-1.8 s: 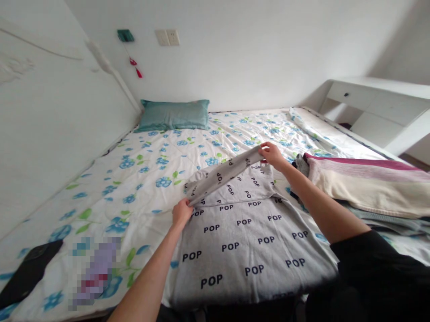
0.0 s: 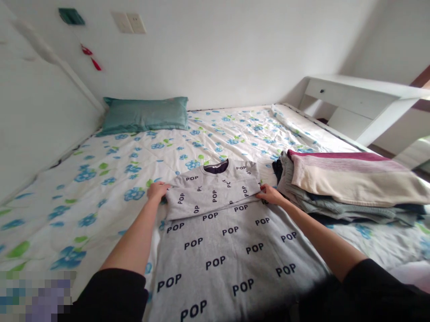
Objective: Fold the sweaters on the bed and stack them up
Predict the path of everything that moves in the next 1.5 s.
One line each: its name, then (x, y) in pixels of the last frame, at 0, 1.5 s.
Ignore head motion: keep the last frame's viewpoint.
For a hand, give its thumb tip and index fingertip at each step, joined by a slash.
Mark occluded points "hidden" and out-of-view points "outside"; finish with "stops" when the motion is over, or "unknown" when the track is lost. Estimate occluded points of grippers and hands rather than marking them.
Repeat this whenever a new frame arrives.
gray sweater with POP print: (225, 233) (237, 248)
right hand: (257, 195)/(260, 190) (320, 272)/(320, 258)

